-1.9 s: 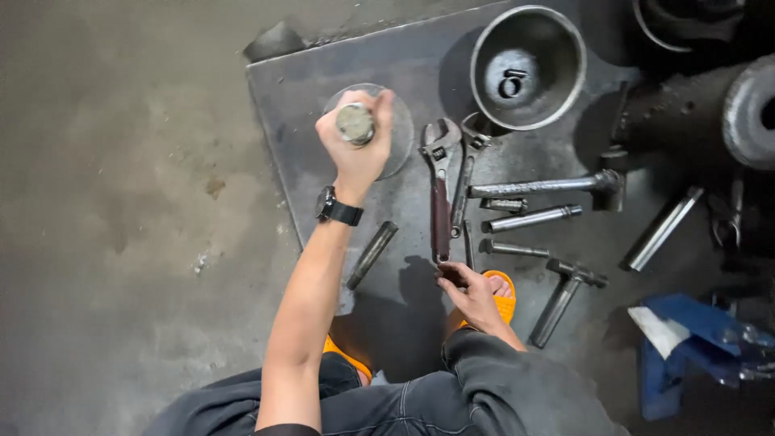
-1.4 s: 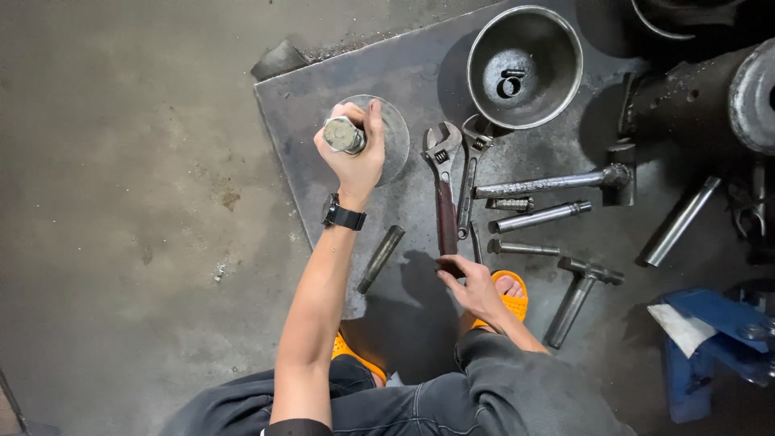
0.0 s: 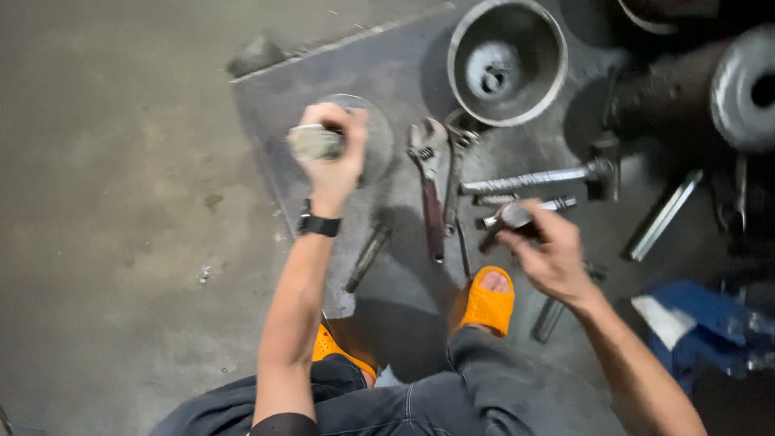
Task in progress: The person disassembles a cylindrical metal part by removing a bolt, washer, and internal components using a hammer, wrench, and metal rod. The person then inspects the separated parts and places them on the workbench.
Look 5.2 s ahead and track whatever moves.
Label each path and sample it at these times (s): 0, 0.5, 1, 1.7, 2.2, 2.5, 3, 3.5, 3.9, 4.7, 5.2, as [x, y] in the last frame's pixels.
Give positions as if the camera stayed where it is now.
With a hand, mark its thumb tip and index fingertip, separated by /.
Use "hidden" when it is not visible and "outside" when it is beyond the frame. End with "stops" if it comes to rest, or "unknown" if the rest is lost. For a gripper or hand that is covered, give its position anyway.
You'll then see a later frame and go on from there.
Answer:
metal shaft with hex bolt: [322, 142] [331, 141] [341, 142] [360, 143] [367, 153] [362, 165] [355, 167] [356, 162] [346, 174] [350, 184] [361, 162]
dark tapered metal punch: [505, 224] [359, 131] [397, 135] [445, 226] [485, 222] [495, 221] [495, 230] [494, 240] stops
left hand: [358, 111]/[347, 129] [368, 139]/[353, 109] [354, 115]/[353, 108] [388, 138]/[391, 133] [391, 146]/[409, 131] [387, 158]/[401, 162] [377, 126]/[372, 119] [394, 131]/[408, 115] [374, 131]/[373, 126] [360, 137]/[358, 123] [403, 145]/[420, 152]
right hand: [501, 236]/[503, 215] [352, 149]/[361, 110] [392, 148]/[403, 112] [447, 233]/[442, 227] [479, 227]/[496, 223] [488, 226]/[507, 221] [425, 206]/[435, 183] [381, 174]/[414, 133] [379, 197]/[417, 135] [376, 191]/[368, 201] [381, 191]/[368, 205]

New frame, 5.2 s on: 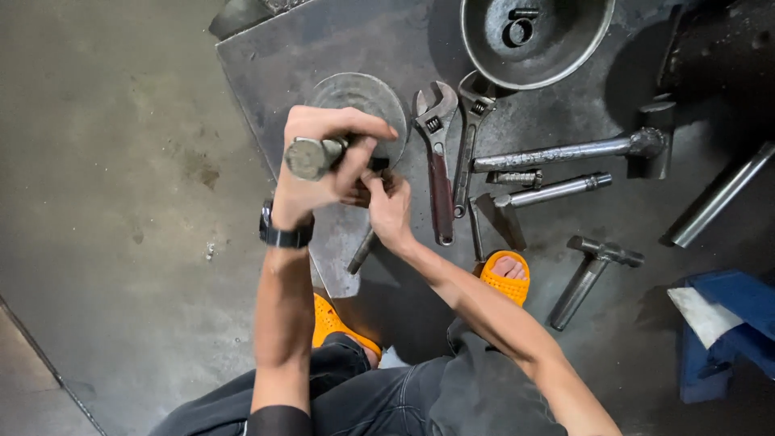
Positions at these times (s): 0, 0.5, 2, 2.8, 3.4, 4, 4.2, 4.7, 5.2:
metal shaft with hex bolt: [322, 153] [310, 164] [309, 143] [306, 143] [315, 137] [305, 137] [327, 141] [315, 138] [300, 148]
dark tapered metal punch: [509, 222] [509, 222] [509, 222] [509, 222] [509, 222] [509, 222] [505, 222] [316, 167] [285, 167]
left hand: [376, 129]/[396, 139] [364, 126]/[338, 172] [354, 112]/[341, 75] [355, 115]/[366, 113] [353, 106]/[366, 104] [343, 92]/[349, 91] [364, 105]/[374, 101] [378, 173]/[354, 77] [346, 147]/[307, 87]
right hand: [377, 170]/[363, 185] [355, 164]/[369, 195] [376, 175]/[411, 106] [358, 165]/[349, 172] [414, 225]/[414, 218] [536, 248]/[550, 234] [501, 223]/[517, 213] [335, 181]/[335, 129] [290, 190]/[291, 138]

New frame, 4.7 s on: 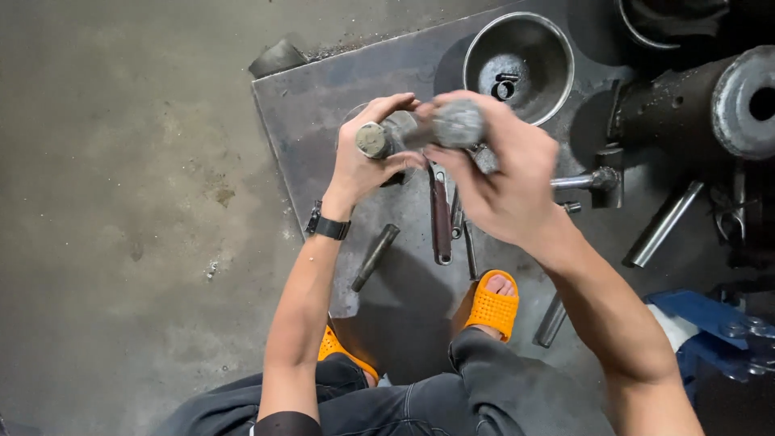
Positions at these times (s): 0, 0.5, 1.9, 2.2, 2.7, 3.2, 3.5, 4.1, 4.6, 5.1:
dark tapered metal punch: [434, 126] [406, 128] [413, 130] [413, 128] [418, 128] [420, 136] [414, 135] [421, 134] [387, 132] [412, 129]
small steel hammer: [552, 319] [552, 319] [552, 319] [568, 294] [671, 219] [674, 146] [713, 120] outside [421, 88] [574, 144]
left hand: [426, 167]/[410, 97] [412, 140]/[387, 95] [416, 147]/[407, 134] [415, 149]/[408, 133] [414, 149]/[409, 136] [416, 152]/[408, 143] [413, 155]/[404, 143] [415, 157]/[408, 143] [408, 165]/[410, 121] [416, 149]/[407, 138]
right hand: [433, 143]/[440, 107] [399, 150]/[401, 116] [531, 154]/[542, 124] [560, 297]/[592, 304] [666, 224]/[639, 226] [670, 220]/[671, 173] [614, 239]/[581, 235] [691, 227]/[697, 219] [386, 125]/[396, 106] [566, 198]/[568, 153]

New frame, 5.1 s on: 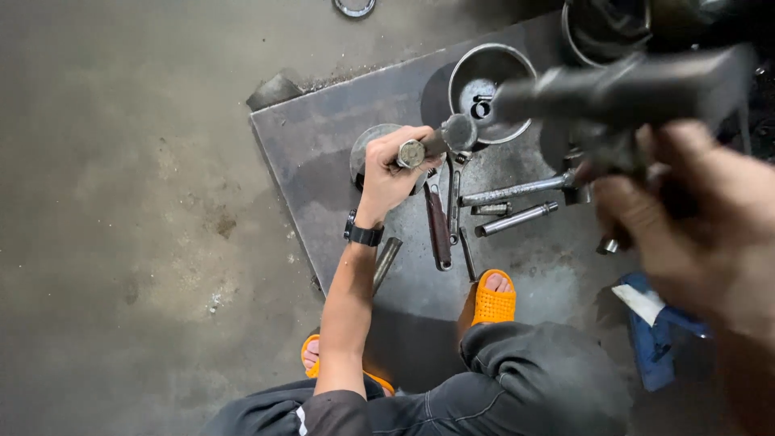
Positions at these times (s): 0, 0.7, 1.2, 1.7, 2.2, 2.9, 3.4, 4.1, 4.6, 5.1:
metal shaft with hex bolt: [409, 154] [405, 153] [408, 159] [410, 160] [409, 162] [409, 160] [414, 158] [411, 158] [394, 173] [396, 158]
dark tapered metal punch: [443, 138] [449, 139] [453, 140] [454, 138] [455, 139] [460, 132] [549, 142] [438, 296] stops
small steel hammer: [624, 127] [600, 155] [578, 219] [554, 220] [564, 293] [555, 297] stops
left hand: [443, 156]/[434, 148] [441, 162]/[438, 143] [442, 160]/[439, 141] [449, 159]/[441, 142] [447, 157]/[443, 141] [447, 155]/[440, 136] [444, 178]/[433, 110] [444, 145]/[419, 108] [416, 169]/[382, 137] [407, 171]/[391, 142]
right hand: [601, 174]/[598, 141] [575, 197]/[569, 179] [544, 219]/[573, 230] [542, 233]/[559, 219] [556, 302]/[571, 300] [513, 193]/[524, 147] [567, 135]/[532, 131] [458, 234]/[456, 237] [408, 173]/[397, 157] [409, 200]/[398, 143]

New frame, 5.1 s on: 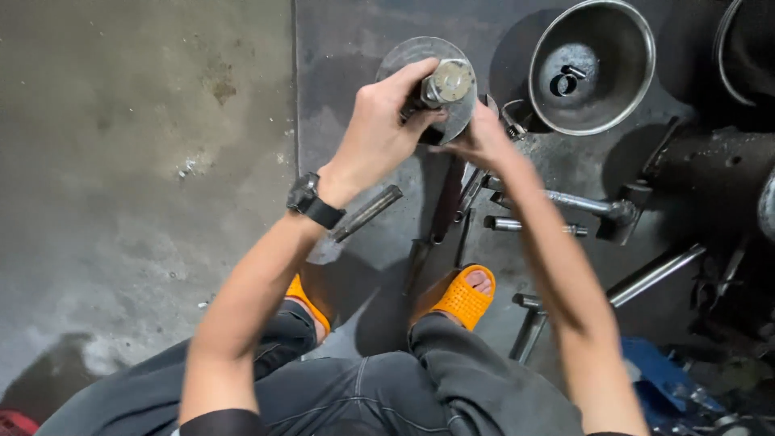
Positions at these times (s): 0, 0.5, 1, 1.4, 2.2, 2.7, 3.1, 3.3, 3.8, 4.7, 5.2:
left hand: [442, 113]/[439, 65] [423, 118]/[430, 78] [416, 117]/[426, 81] [417, 110]/[431, 77] [428, 115]/[434, 63] [418, 114]/[405, 82] [428, 117]/[415, 87] [423, 112]/[415, 84] [417, 112]/[408, 80] [426, 116]/[415, 83] [427, 117]/[417, 82]
right hand: [432, 153]/[450, 80] [409, 148]/[439, 113] [408, 139]/[430, 128] [402, 145]/[423, 119] [468, 203]/[477, 179] [523, 374]/[520, 338] [419, 426]/[427, 362] [413, 425]/[422, 356] [414, 417]/[423, 349] [415, 410]/[422, 347] [414, 411]/[422, 345]

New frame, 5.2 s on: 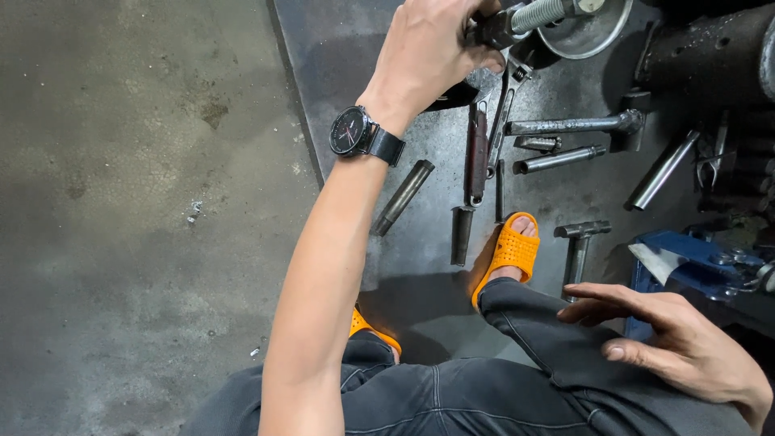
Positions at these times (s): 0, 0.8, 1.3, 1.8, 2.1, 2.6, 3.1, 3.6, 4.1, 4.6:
left hand: [502, 60]/[491, 22] [499, 64]/[493, 23] [501, 64]/[496, 17] [498, 66]/[496, 17] [499, 64]/[496, 16] [497, 66]/[496, 19] [500, 64]/[495, 20] [499, 64]/[488, 28] [498, 62]/[488, 24] [499, 63]/[481, 35]

